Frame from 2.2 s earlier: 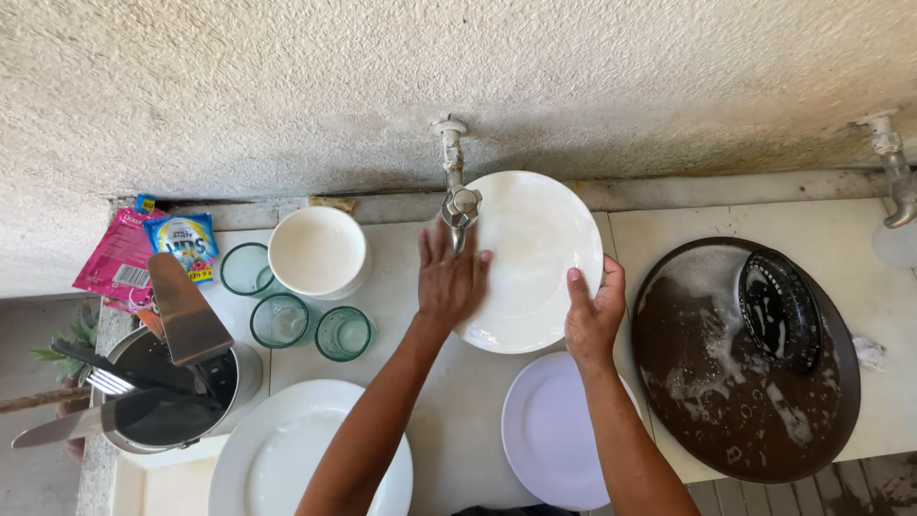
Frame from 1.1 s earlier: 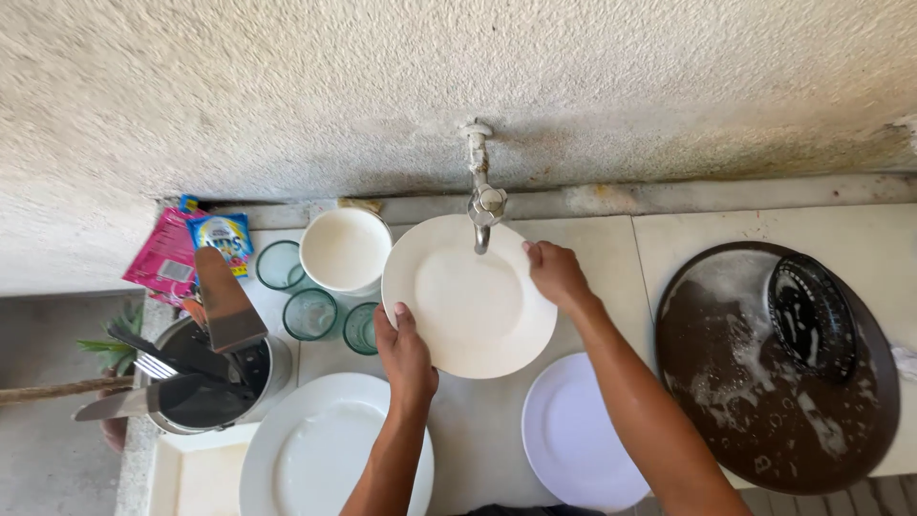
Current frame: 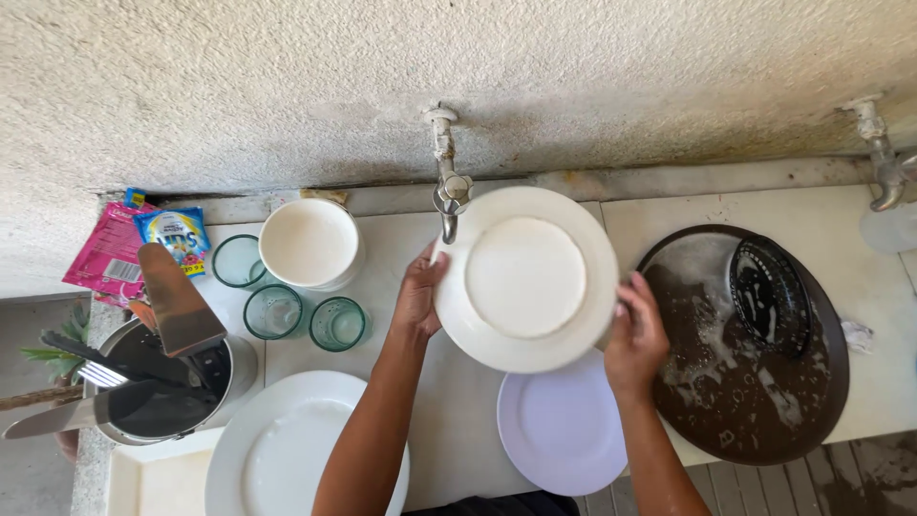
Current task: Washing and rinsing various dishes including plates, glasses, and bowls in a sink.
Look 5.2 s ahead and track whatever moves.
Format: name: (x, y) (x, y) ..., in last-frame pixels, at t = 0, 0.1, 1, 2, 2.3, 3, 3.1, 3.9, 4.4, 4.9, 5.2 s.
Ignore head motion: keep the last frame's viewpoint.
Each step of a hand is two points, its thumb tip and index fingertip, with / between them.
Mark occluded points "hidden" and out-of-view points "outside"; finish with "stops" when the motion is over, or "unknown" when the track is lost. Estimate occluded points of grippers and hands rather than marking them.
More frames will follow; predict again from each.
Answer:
cream round plate: (524, 280) (502, 265) (464, 275) (407, 252) (404, 262) (480, 279) (485, 267) (525, 296) (469, 276) (426, 287) (451, 326)
left hand: (449, 251)/(460, 231) (428, 245)/(439, 225) (403, 264)/(413, 264) (352, 283)/(360, 272) (340, 290)/(349, 277) (411, 271)/(428, 270) (416, 264)/(430, 267) (474, 240)/(462, 240) (407, 257)/(418, 255) (354, 298)/(363, 293) (374, 337)/(383, 329)
right hand: (616, 307)/(627, 286) (589, 276)/(593, 260) (409, 255)/(415, 221) (460, 241)/(478, 218) (464, 242)/(482, 220) (462, 234)/(477, 195) (463, 259)/(466, 216) (596, 274)/(591, 265) (484, 224)/(507, 212) (491, 250)/(498, 244) (527, 269)/(523, 306)

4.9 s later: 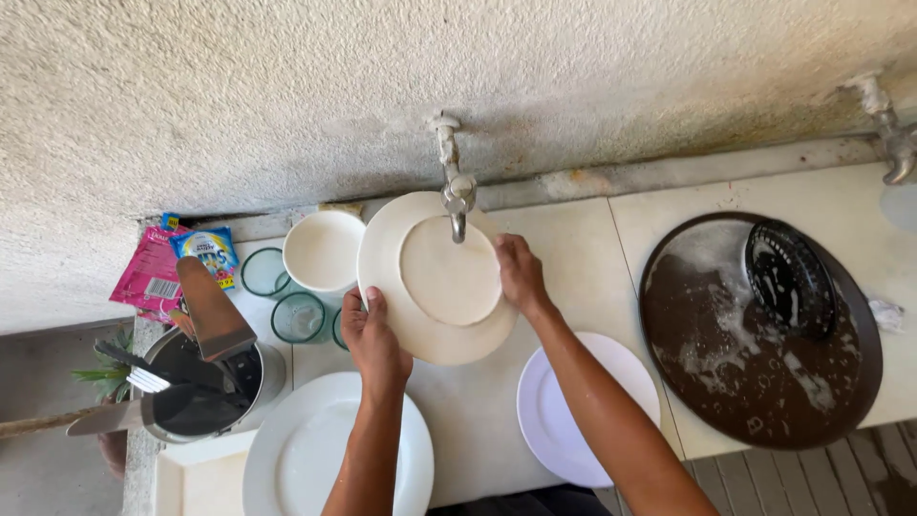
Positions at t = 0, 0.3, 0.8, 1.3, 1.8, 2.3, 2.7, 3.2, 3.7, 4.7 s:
cream round plate: (438, 278) (466, 313) (503, 341) (613, 405) stops
white round plate: (338, 464) (338, 464) (338, 464) (338, 464) (338, 464) (378, 427) (435, 434) (506, 303) (486, 262) (524, 249)
left hand: (369, 288)/(378, 284) (390, 323)/(398, 315) (457, 369)/(459, 359) (562, 481)/(591, 476) (548, 465)/(551, 445) (291, 506)/(249, 507) (342, 510)/(316, 503) (426, 318)/(418, 305) (433, 259)/(418, 245) (477, 256)/(443, 234)
right hand: (499, 237)/(506, 232) (536, 252)/(535, 290) (582, 302)/(551, 318) (680, 377)/(662, 363) (643, 362)/(659, 345) (418, 399)/(430, 379) (462, 387)/(470, 374) (566, 277)/(578, 272) (452, 229)/(470, 200) (577, 238)/(580, 223)

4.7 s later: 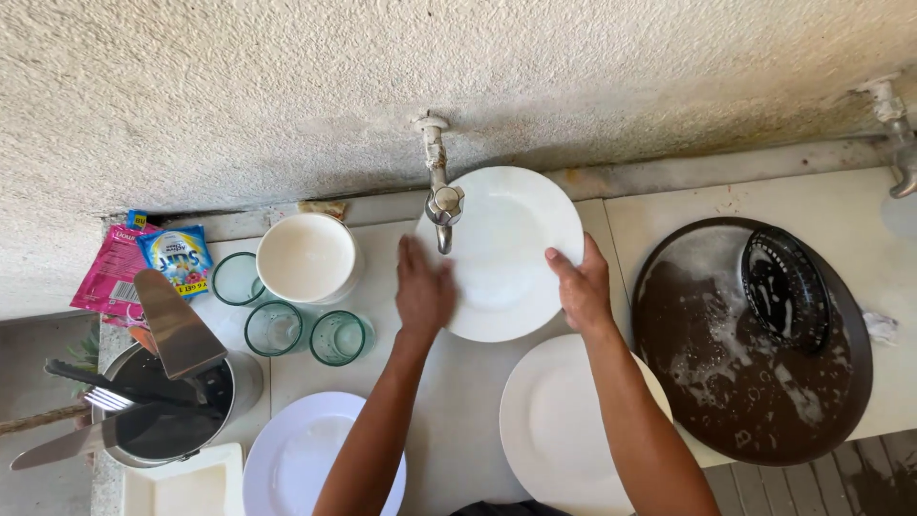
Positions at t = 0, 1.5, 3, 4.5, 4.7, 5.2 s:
white round plate: (499, 254) (440, 255) (512, 275) (466, 263) (457, 261) (477, 255)
left hand: (446, 263)/(411, 238) (385, 264)/(373, 242) (431, 255)/(442, 242) (396, 263)/(403, 247) (381, 266)/(396, 252) (405, 254)/(424, 266)
right hand: (549, 250)/(554, 233) (451, 225)/(474, 184) (571, 263)/(577, 255) (436, 300)/(434, 254) (438, 272)/(444, 225) (429, 277)/(431, 227)

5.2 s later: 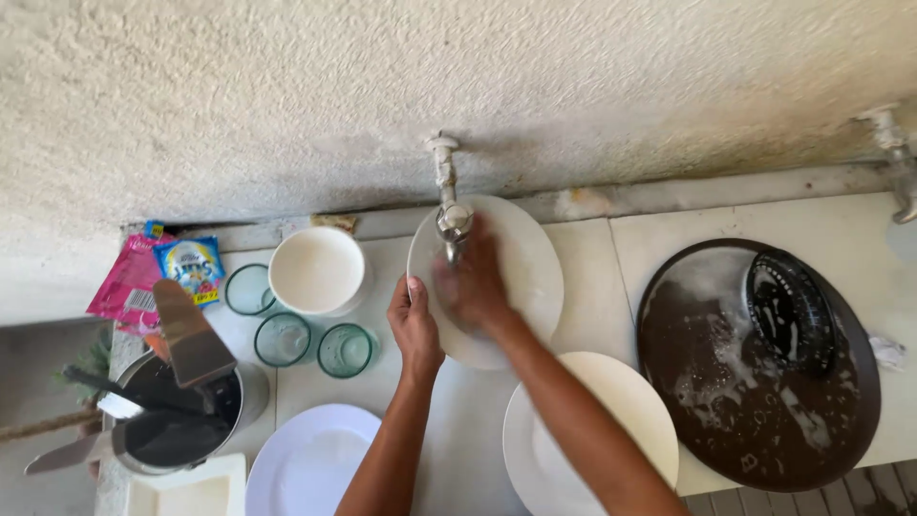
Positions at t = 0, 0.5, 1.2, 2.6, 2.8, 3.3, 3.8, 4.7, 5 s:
white round plate: (484, 282) (480, 290) (593, 343) (467, 288) (460, 287) (447, 308) (459, 311) (511, 377) (651, 465)
left hand: (413, 283)/(431, 294) (399, 286)/(412, 283) (468, 282)/(506, 286) (410, 287)/(404, 260) (404, 300)/(390, 270) (374, 322)/(364, 294) (398, 310)/(390, 283) (449, 368)/(450, 334) (570, 513)/(619, 500)
right hand: (437, 306)/(439, 257) (534, 265)/(540, 246) (659, 390)/(671, 362) (432, 260)/(453, 226) (410, 313)/(398, 278) (501, 242)/(501, 258) (426, 271)/(452, 240) (568, 326)/(565, 343) (744, 390)/(696, 398)

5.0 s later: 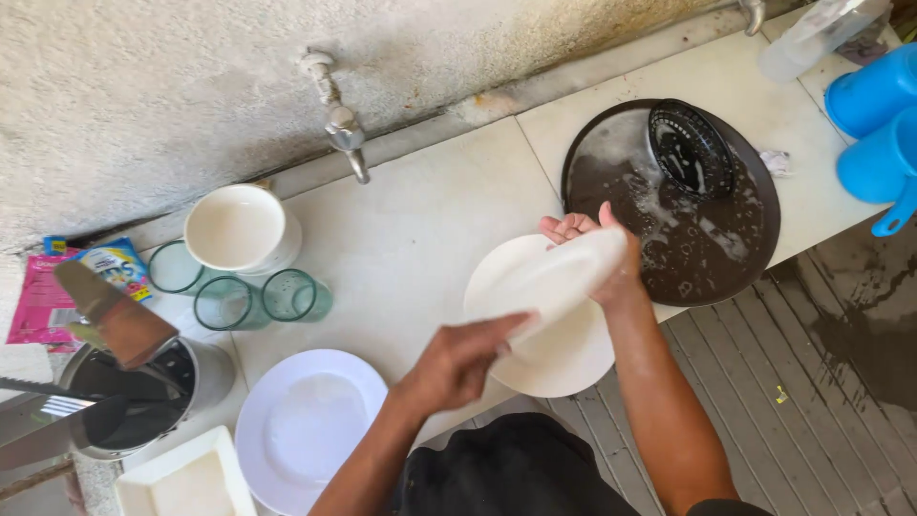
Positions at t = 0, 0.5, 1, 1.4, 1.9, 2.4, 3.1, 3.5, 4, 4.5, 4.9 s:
white round plate: (552, 291) (559, 304) (557, 307) (548, 321) stops
small lavender plate: (315, 430) (315, 430) (315, 430) (315, 430) (342, 417) (358, 409) (389, 245) (377, 218) (427, 211) (405, 217) (381, 218)
left hand: (490, 353)/(521, 320) (535, 380)/(574, 371) (539, 394)/(572, 376) (473, 390)/(473, 376) (297, 490)/(252, 495) (289, 471)/(277, 480) (331, 258)/(349, 254) (317, 236)/(340, 239) (381, 218)/(349, 203) (333, 209)/(341, 200) (311, 217)/(310, 207)
right hand: (614, 202)/(580, 225) (608, 271)/(604, 237) (609, 277)/(600, 241) (474, 316)/(474, 298) (358, 382)/(360, 353) (383, 375)/(391, 357) (398, 241)/(401, 204) (379, 196)/(395, 164) (457, 196)/(464, 189) (408, 225)/(417, 188) (345, 251)/(323, 210)

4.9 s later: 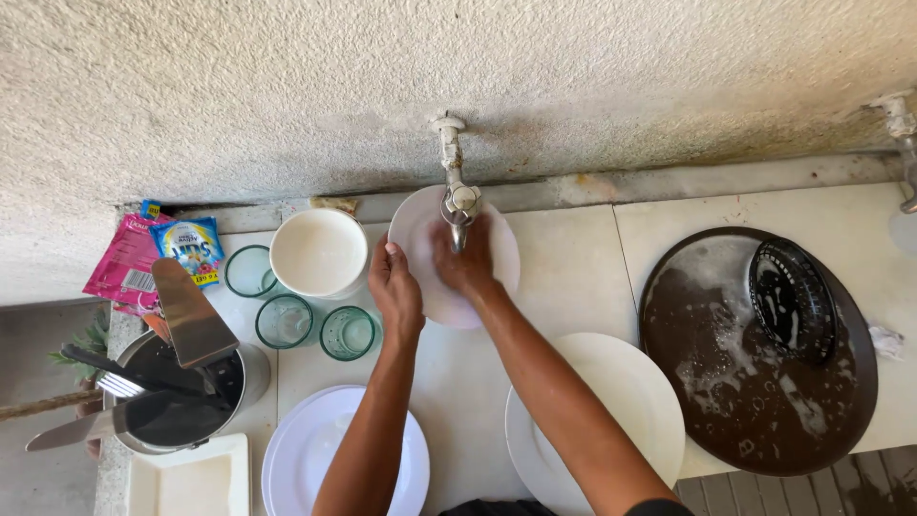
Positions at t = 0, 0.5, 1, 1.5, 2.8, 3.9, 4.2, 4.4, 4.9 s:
small lavender plate: (454, 257) (456, 252) (439, 265) (464, 255) (440, 237) (470, 240) (449, 237) (461, 248) (487, 248)
left hand: (394, 244)/(394, 231) (391, 240)/(399, 227) (381, 247)/(393, 236) (402, 246)/(405, 237) (384, 233)/(388, 220) (418, 232)/(432, 216) (395, 232)/(407, 221) (401, 234)/(413, 227) (426, 237)/(434, 227)
right hand: (415, 287)/(407, 240) (453, 246)/(458, 205) (439, 276)/(438, 237) (510, 237)/(527, 216) (479, 238)/(505, 207) (440, 273)/(442, 228) (445, 259)/(448, 219) (510, 219)/(521, 198) (492, 274)/(500, 250)

